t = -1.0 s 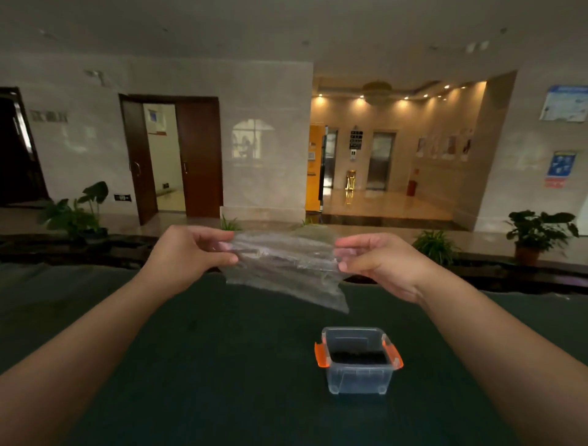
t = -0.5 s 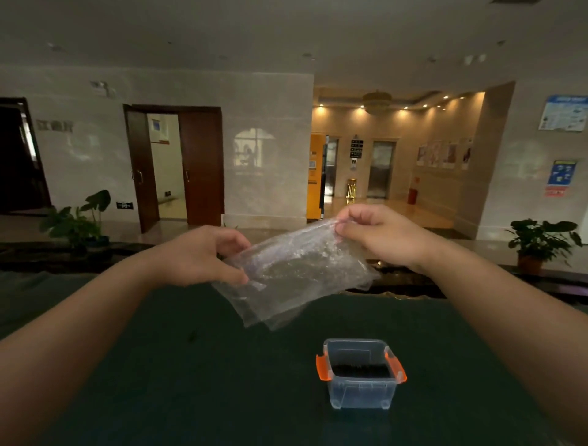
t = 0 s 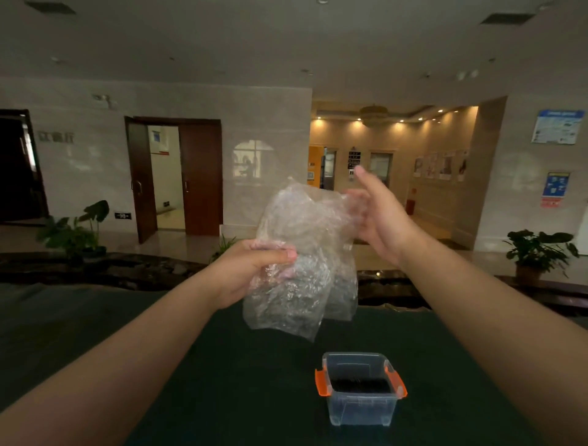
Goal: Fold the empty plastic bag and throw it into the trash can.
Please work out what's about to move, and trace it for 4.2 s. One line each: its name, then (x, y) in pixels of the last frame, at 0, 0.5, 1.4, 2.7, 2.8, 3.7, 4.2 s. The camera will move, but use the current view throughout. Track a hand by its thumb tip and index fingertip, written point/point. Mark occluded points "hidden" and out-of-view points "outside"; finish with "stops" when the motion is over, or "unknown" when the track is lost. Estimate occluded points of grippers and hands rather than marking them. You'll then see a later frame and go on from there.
clear plastic bag: (301, 259) (310, 255) (315, 277) (317, 256) (316, 257) (459, 338) outside
left hand: (295, 260)/(296, 255) (295, 249)/(297, 245) (286, 256)/(284, 240) (295, 240)/(296, 240) (304, 241)/(295, 243) (452, 369)/(457, 333) outside
right hand: (353, 168)/(335, 189) (332, 245)/(321, 248) (335, 261)/(328, 236) (347, 235)/(326, 241) (336, 231)/(323, 243) (473, 329)/(466, 325) outside

